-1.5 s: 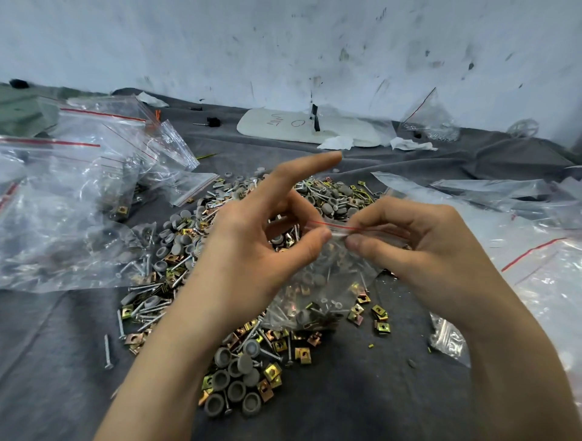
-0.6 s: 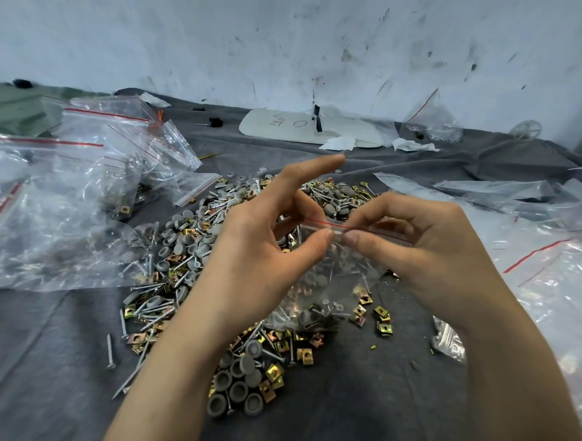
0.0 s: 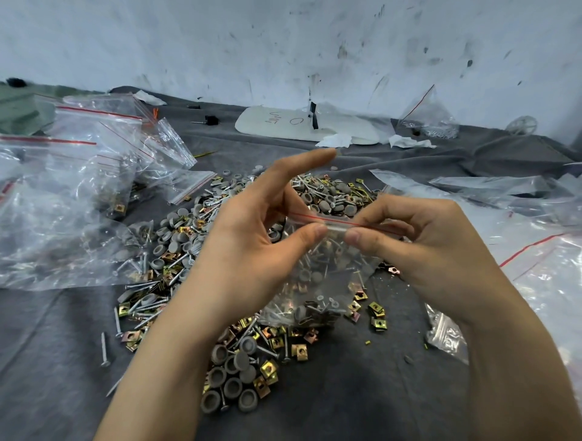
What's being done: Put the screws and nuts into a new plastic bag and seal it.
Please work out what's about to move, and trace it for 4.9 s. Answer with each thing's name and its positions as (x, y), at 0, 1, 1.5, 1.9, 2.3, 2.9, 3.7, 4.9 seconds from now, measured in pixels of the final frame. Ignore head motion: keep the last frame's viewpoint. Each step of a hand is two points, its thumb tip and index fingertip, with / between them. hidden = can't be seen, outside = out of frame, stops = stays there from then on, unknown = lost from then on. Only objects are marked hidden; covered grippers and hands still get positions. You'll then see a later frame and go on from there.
filled clear zip bag of hardware: (320, 275) (328, 266) (96, 254) (94, 266) stops
clear zip bag with red stripe: hidden hidden hidden hidden (451, 253) (422, 201) (370, 318) (363, 327)
left hand: (329, 229)/(337, 147) (311, 252)/(324, 236) (40, 191)/outside (271, 226)/(277, 188) (279, 222)/(288, 196) (310, 204)/(317, 179) (344, 288)/(338, 263) (317, 260)/(342, 291)
right hand: (342, 238)/(346, 238) (372, 214)/(370, 234) (349, 230)/(346, 246) (391, 238)/(395, 243) (418, 257)/(427, 276) (443, 199)/(462, 176) (354, 272)/(349, 245) (362, 258)/(365, 264)

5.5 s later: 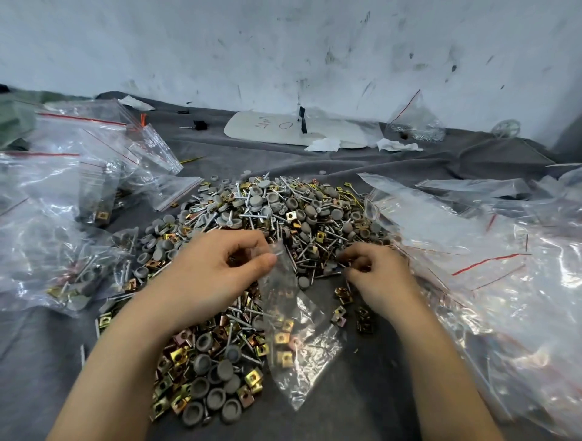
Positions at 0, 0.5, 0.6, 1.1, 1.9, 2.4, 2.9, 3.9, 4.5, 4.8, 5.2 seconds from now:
clear zip bag with red stripe: (298, 332) (298, 311) (310, 304) (337, 274) (313, 262) (330, 288) (319, 282) (290, 269) (283, 267) stops
silver screw: hidden (341, 240) (341, 216) (361, 182) (310, 330) (308, 339) (310, 336) hidden hidden hidden hidden
silver screw: hidden hidden hidden hidden (390, 246) (347, 217) (302, 342) hidden hidden hidden hidden
left hand: (285, 254)/(270, 276) (276, 257)/(290, 267) (288, 254)/(301, 269) (301, 237)/(313, 254) (272, 220)/(281, 235) (309, 252)/(309, 270) (298, 243)/(306, 262) (258, 226)/(264, 244) (249, 224)/(255, 246) (251, 223)/(257, 241) (250, 223)/(259, 241)
right hand: (343, 267)/(331, 257) (348, 244)/(349, 243) (347, 223)/(347, 218) (367, 184)/(369, 183) (364, 247)/(364, 244) (342, 228)/(326, 207) (370, 193)/(353, 201) (333, 245)/(332, 245) (325, 269)/(331, 264) (315, 275)/(337, 281) (332, 262)/(335, 265)

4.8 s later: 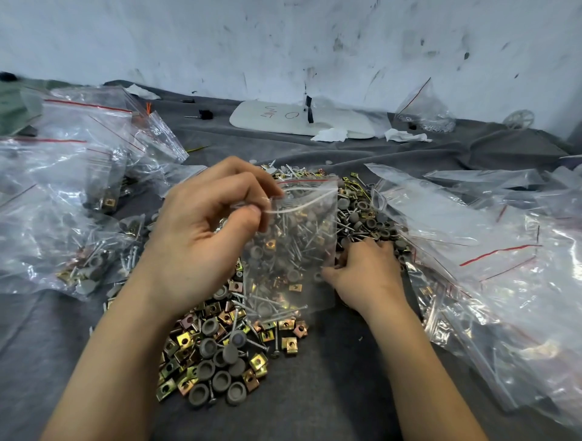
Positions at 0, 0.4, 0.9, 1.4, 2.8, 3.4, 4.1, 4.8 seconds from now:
clear zip bag with red stripe: (291, 249) (290, 249) (304, 253) (317, 260) (284, 240) (280, 239) (285, 240) (297, 240)
silver screw: hidden (341, 252) (375, 182) (321, 300) hidden hidden hidden hidden
silver screw: hidden hidden hidden hidden hidden (330, 241) (352, 195) (308, 291)
left hand: (257, 206)/(263, 225) (256, 206)/(265, 225) (277, 217)/(281, 234) (302, 230)/(312, 252) (251, 193)/(264, 213) (249, 193)/(261, 213) (258, 198)/(272, 217) (271, 204)/(287, 219)
right hand: (320, 264)/(342, 270) (337, 251)/(341, 253) (366, 192)/(364, 179) (366, 187)/(344, 186) (328, 244)/(329, 245) (329, 239)/(327, 241) (369, 191)/(365, 190) (351, 216)/(349, 214)

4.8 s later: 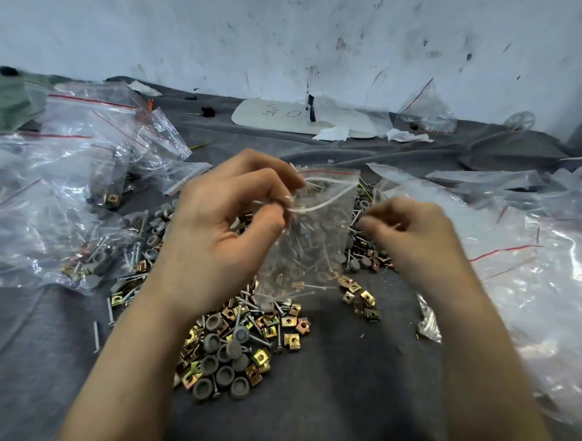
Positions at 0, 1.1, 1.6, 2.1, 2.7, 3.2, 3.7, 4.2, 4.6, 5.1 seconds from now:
clear zip bag with red stripe: (304, 236) (308, 241) (293, 235) (313, 248) (302, 243) (293, 236) (298, 242) (305, 244) (287, 235) (309, 249)
silver screw: hidden hidden hidden (357, 187) (309, 295) (305, 290) hidden hidden hidden hidden
left hand: (279, 201)/(294, 216) (289, 210)/(303, 221) (268, 204)/(283, 217) (297, 217)/(307, 237) (286, 205)/(297, 223) (269, 200)/(280, 213) (281, 206)/(295, 222) (290, 208)/(304, 221) (264, 195)/(279, 210) (296, 213)/(309, 232)
right hand: (354, 215)/(352, 213) (378, 167)/(370, 174) (323, 258)/(319, 257) (370, 163)/(368, 156) (363, 198)/(364, 196) (346, 263)/(345, 256) (354, 214)/(354, 202) (388, 176)/(381, 162) (321, 280)/(314, 273) (364, 167)/(358, 160)

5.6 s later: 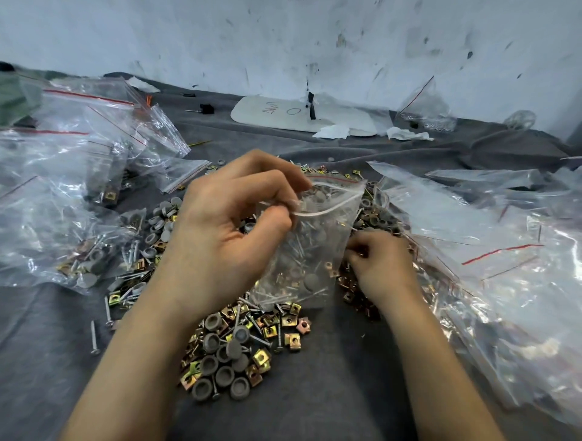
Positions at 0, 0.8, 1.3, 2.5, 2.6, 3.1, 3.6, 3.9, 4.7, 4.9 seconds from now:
clear zip bag with red stripe: (302, 244) (306, 249) (300, 238) (296, 254) (292, 245) (274, 236) (288, 248) (294, 247) (260, 246) (267, 253)
gray plastic cap: (312, 282) (318, 288) (311, 282) (303, 304) hidden hidden hidden hidden hidden hidden
gray plastic cap: hidden hidden hidden hidden hidden hidden (341, 170) (296, 302) hidden hidden
left hand: (284, 203)/(302, 218) (296, 207)/(311, 222) (280, 194)/(295, 210) (278, 206)/(293, 222) (269, 198)/(286, 211) (253, 191)/(275, 203) (276, 202)/(296, 215) (274, 198)/(289, 213) (251, 184)/(269, 190) (253, 195)/(272, 214)
right hand: (345, 248)/(337, 244) (347, 172)/(353, 159) (309, 253)/(309, 253) (370, 152)/(361, 159) (360, 175)/(355, 186) (277, 261)/(283, 262) (343, 171)/(334, 160) (380, 161)/(365, 155) (267, 249)/(265, 245) (311, 207)/(312, 200)

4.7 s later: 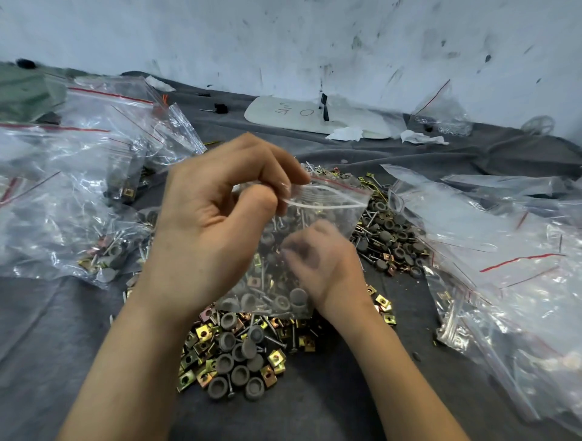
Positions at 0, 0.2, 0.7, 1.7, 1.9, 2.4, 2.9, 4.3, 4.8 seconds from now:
clear zip bag with red stripe: (286, 247) (292, 254) (303, 260) (302, 257) (304, 257) (304, 258) (320, 265) stops
brass square clip nut: (374, 291) (374, 291) (374, 291) (369, 289) (368, 288) (378, 231) (360, 208) hidden hidden
brass square clip nut: (378, 312) (378, 312) (378, 312) (378, 312) (378, 312) (378, 312) (378, 312) (307, 313) (302, 309)
left hand: (279, 185)/(297, 192) (280, 197)/(298, 216) (297, 206)/(314, 223) (289, 203)/(304, 220) (288, 205)/(305, 221) (292, 206)/(309, 225) (311, 214)/(322, 238) (318, 216)/(335, 237) (309, 212)/(323, 236)
right hand: (282, 250)/(281, 246) (329, 209)/(332, 202) (369, 179)/(359, 175) (356, 298)/(370, 288) (358, 291)/(367, 284) (373, 240)/(376, 228) (365, 208)/(360, 183) (352, 191)/(375, 176) (392, 215)/(392, 216)

